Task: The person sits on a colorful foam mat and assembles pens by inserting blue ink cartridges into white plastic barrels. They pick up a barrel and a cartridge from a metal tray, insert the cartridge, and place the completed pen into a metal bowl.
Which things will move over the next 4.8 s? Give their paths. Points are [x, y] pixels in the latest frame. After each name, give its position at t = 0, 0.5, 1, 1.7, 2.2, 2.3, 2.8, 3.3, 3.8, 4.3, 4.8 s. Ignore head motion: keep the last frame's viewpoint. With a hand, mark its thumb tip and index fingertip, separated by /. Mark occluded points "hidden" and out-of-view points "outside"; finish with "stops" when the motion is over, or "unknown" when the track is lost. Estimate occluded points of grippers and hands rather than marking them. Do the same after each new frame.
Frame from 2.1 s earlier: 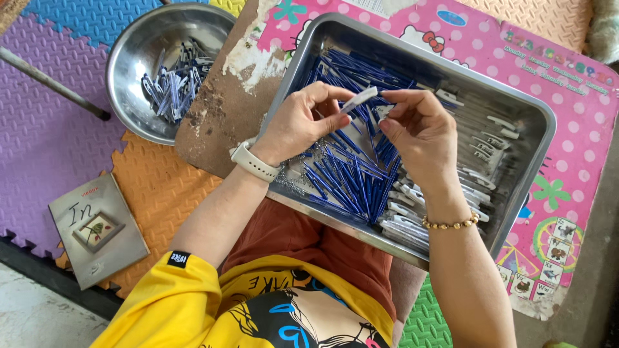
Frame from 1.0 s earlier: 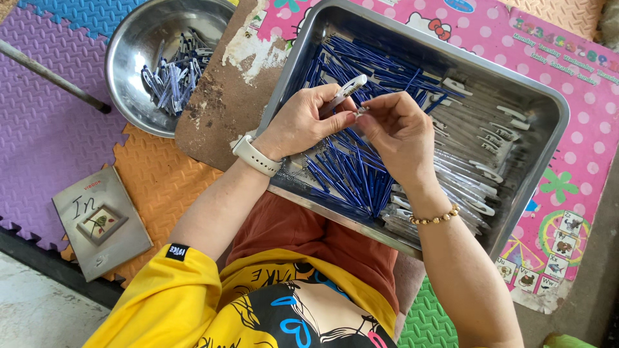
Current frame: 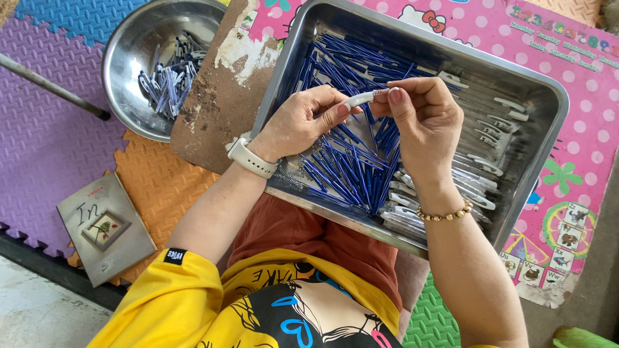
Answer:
white and clear pen barrel: [358, 100] [355, 101] [343, 77] [342, 78] [344, 78] [345, 79] [342, 80] [352, 101] [357, 106] [348, 86] [345, 84]
left hand: [351, 107]/[359, 112] [352, 107]/[359, 112] [338, 91]/[348, 90] [339, 92]/[349, 94] [340, 92]/[349, 94] [342, 94]/[349, 94] [340, 91]/[344, 93] [347, 115]/[358, 113] [351, 117]/[361, 116] [343, 100]/[352, 101] [341, 97]/[350, 98]
right hand: [394, 89]/[392, 86] [377, 97]/[378, 90] [355, 136]/[350, 124] [367, 132]/[363, 121] [366, 141]/[363, 137] [359, 172]/[372, 158] [370, 131]/[358, 130] [416, 87]/[425, 82] [426, 79]/[484, 53] [368, 113]/[369, 84] [347, 141]/[332, 125]

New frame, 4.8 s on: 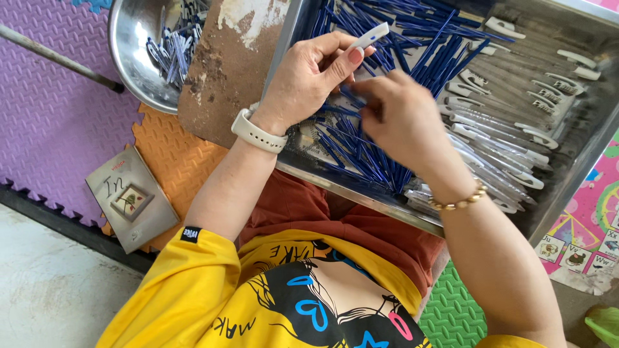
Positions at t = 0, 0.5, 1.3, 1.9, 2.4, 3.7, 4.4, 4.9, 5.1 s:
white and clear pen barrel: [367, 40] [370, 45] [378, 68] [378, 66] [377, 66] [389, 60] stops
short blue pen plunger: hidden [383, 65] [413, 61] [420, 52] hidden hidden hidden hidden hidden
left hand: [361, 57]/[373, 58] [364, 61]/[369, 67] [374, 83]/[382, 83] [371, 80]/[380, 79] [372, 81]/[381, 80] [370, 85]/[384, 69] stops
right hand: [368, 110]/[351, 91] [391, 77]/[383, 55] [431, 43]/[478, 6] [434, 41]/[444, 36] [401, 59]/[399, 52] [427, 41]/[427, 41] [422, 47]/[425, 57] [418, 49]/[418, 49] [422, 43]/[420, 45]

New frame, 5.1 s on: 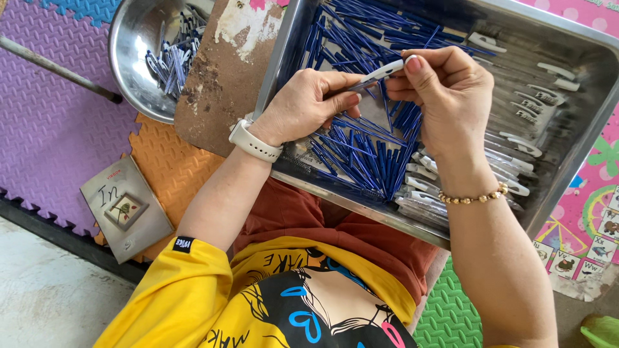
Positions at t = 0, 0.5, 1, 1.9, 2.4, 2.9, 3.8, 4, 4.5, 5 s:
white and clear pen barrel: [377, 74] [378, 71] [380, 72] [377, 72] [375, 77] [367, 61] [362, 63] [358, 60] [364, 64] [364, 65]
left hand: [359, 99]/[371, 81] [361, 97]/[373, 80] [363, 98]/[379, 83] [361, 96]/[377, 81] [360, 91]/[378, 89] [357, 85]/[374, 66] [350, 80]/[369, 62] stops
right hand: [408, 57]/[406, 59] [406, 58]/[413, 58] [411, 56]/[410, 56] [396, 68]/[402, 61] [393, 66]/[396, 64] [405, 69]/[402, 66] [369, 85]/[400, 22] [371, 88]/[386, 33] [378, 82]/[387, 38] [380, 81]/[392, 32]

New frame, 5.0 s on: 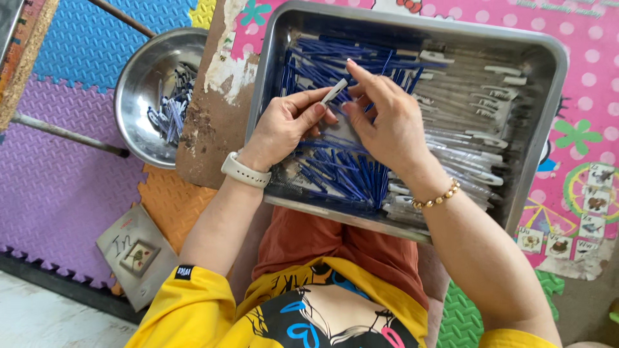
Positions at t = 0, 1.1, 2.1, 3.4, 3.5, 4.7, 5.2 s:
white and clear pen barrel: [333, 93] [320, 75] [178, 101] hidden hidden hidden hidden
blue ink cartridge: hidden hidden hidden hidden hidden [401, 178] [392, 161]
left hand: [325, 106]/[336, 91] [315, 90]/[321, 68] [183, 109]/[178, 79] [311, 180]/[317, 153] [313, 180]/[320, 158] [356, 185]/[376, 159] [304, 153]/[319, 137]
right hand: [348, 104]/[349, 63] [413, 73]/[414, 73] [368, 88]/[376, 95] [423, 230]/[426, 176] [424, 224]/[428, 169] [353, 188]/[354, 186] [407, 145]/[369, 145]

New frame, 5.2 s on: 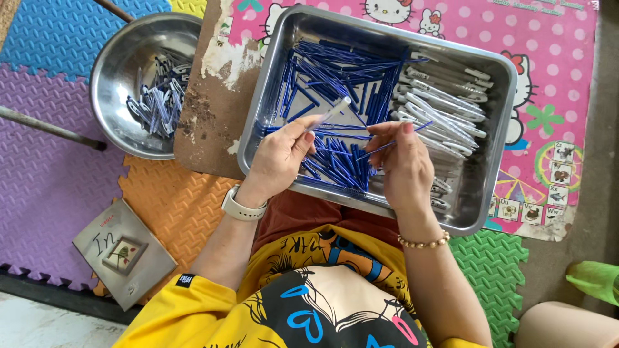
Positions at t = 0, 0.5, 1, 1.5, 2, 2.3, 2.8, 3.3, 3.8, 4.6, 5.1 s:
white and clear pen barrel: [329, 114] [302, 96] [302, 101] [307, 107] [306, 105] [314, 111] [321, 124] [323, 122] [320, 127] [317, 135] [320, 134]
blue ink cartridge: [395, 141] [329, 138] [319, 135] [316, 133] [345, 114] [379, 102] [384, 112] [381, 113] [377, 131] [391, 121] hidden
left hand: [312, 135]/[326, 120] [293, 125]/[302, 102] [293, 128]/[302, 107] [297, 129]/[308, 112] [296, 128]/[307, 111] [300, 128]/[313, 115] [309, 136]/[319, 120] [313, 138]/[319, 120] [314, 143]/[317, 121] [320, 149]/[324, 126] [316, 149]/[322, 130]
right hand: [410, 125]/[372, 128] [328, 149]/[331, 145] [315, 149]/[324, 143] [317, 143]/[327, 138] [327, 125]/[326, 118] [348, 102]/[346, 90] [358, 98]/[357, 93] [348, 101]/[351, 94] [346, 122]/[342, 110] [419, 95]/[382, 55] [323, 156]/[356, 71]

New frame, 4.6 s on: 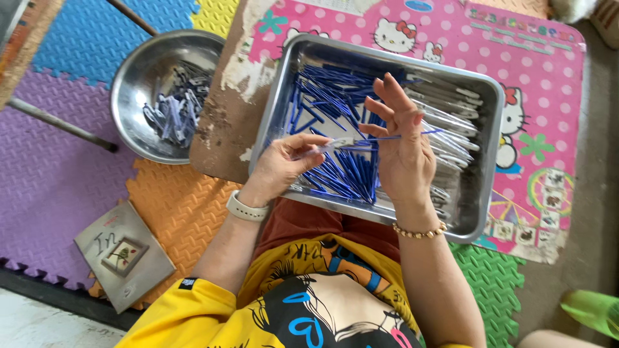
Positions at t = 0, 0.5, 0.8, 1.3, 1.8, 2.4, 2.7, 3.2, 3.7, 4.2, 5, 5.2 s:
white and clear pen barrel: [327, 146] [329, 146] [329, 143] [329, 144] [330, 144] [330, 145] [332, 148] [334, 149] [340, 152] [341, 156] [313, 151] [301, 143]
blue ink cartridge: [397, 136] hidden hidden hidden hidden hidden hidden hidden hidden hidden [399, 161] [397, 159]
short blue pen plunger: hidden hidden hidden [374, 149] [368, 142] [376, 141] [365, 138] [368, 139] [374, 140] [379, 141] [449, 147] [442, 147]
left hand: [330, 159]/[334, 138] [325, 159]/[331, 142] [326, 155]/[331, 135] [328, 155]/[332, 136] [329, 158]/[333, 138] [329, 158]/[333, 139] [329, 159]/[335, 140] [327, 161]/[334, 134] [329, 158]/[334, 133] [329, 160]/[335, 134] [301, 150]/[307, 147] [296, 139]/[297, 137]
right hand: [422, 114]/[391, 78] [331, 166]/[366, 91] [352, 181]/[353, 160] [372, 154]/[372, 140] [374, 151]/[372, 135] [384, 148]/[379, 135] [366, 143]/[370, 135] [365, 144]/[373, 135] [369, 148]/[378, 137] [376, 147]/[383, 138] [444, 153]/[452, 151] [438, 153]/[445, 148]

